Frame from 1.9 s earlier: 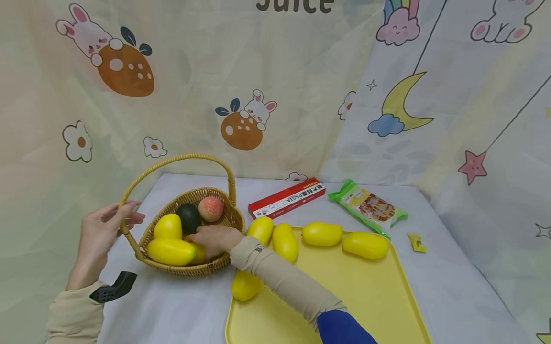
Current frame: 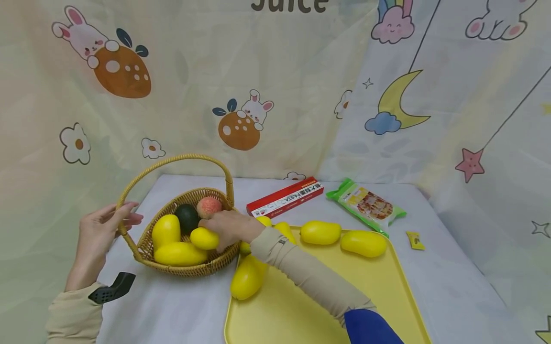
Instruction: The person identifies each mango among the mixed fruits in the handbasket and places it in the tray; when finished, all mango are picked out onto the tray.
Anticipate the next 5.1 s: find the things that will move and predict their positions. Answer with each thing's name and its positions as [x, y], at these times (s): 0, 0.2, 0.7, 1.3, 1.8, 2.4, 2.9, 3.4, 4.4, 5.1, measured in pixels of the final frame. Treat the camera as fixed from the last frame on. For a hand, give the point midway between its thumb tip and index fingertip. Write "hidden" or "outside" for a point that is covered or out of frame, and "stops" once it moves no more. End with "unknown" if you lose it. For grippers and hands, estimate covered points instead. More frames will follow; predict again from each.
yellow mango: [208, 239] [210, 241] [225, 255] [258, 267] [273, 278] [276, 283] [274, 286] [274, 286] [282, 282] [282, 282]
right hand: [209, 241] [211, 244] [225, 258] [260, 269] [273, 280] [275, 287] [275, 289] [275, 290] [222, 241] [186, 246]

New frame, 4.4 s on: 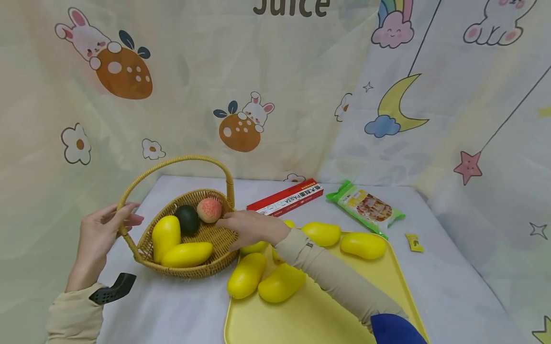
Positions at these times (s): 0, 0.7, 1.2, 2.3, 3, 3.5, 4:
yellow mango: [187, 254] [187, 254] [182, 255] [185, 257] [201, 242] [237, 235] [277, 232]
right hand: [222, 242] [187, 247] [182, 257] [187, 259] [202, 243] [238, 237] [277, 233]

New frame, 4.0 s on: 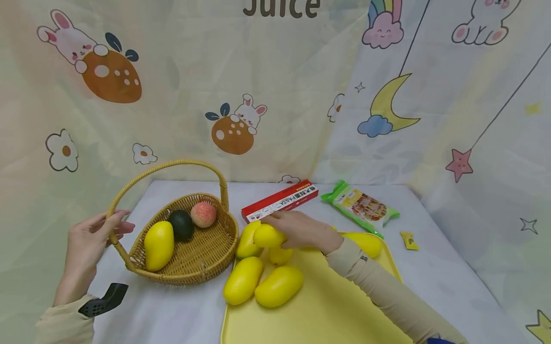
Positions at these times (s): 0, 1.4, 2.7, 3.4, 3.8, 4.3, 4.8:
yellow mango: [272, 235] [305, 257] stops
right hand: [273, 236] [304, 261] [242, 247] [185, 242] [168, 235] [155, 241] [158, 256]

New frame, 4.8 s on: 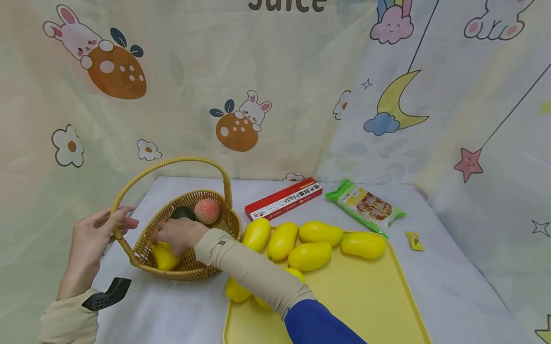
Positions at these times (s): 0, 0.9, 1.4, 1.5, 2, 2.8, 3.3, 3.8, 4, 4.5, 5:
yellow mango: [165, 251] [173, 253] [172, 255] [173, 257] [174, 261] [201, 231] [246, 234] [293, 246] [312, 252] [340, 263] [348, 269]
right hand: [162, 252] [160, 256] [164, 257] [165, 258] [169, 263] [198, 235] [243, 239] [291, 248] [310, 254] [337, 264] [344, 271]

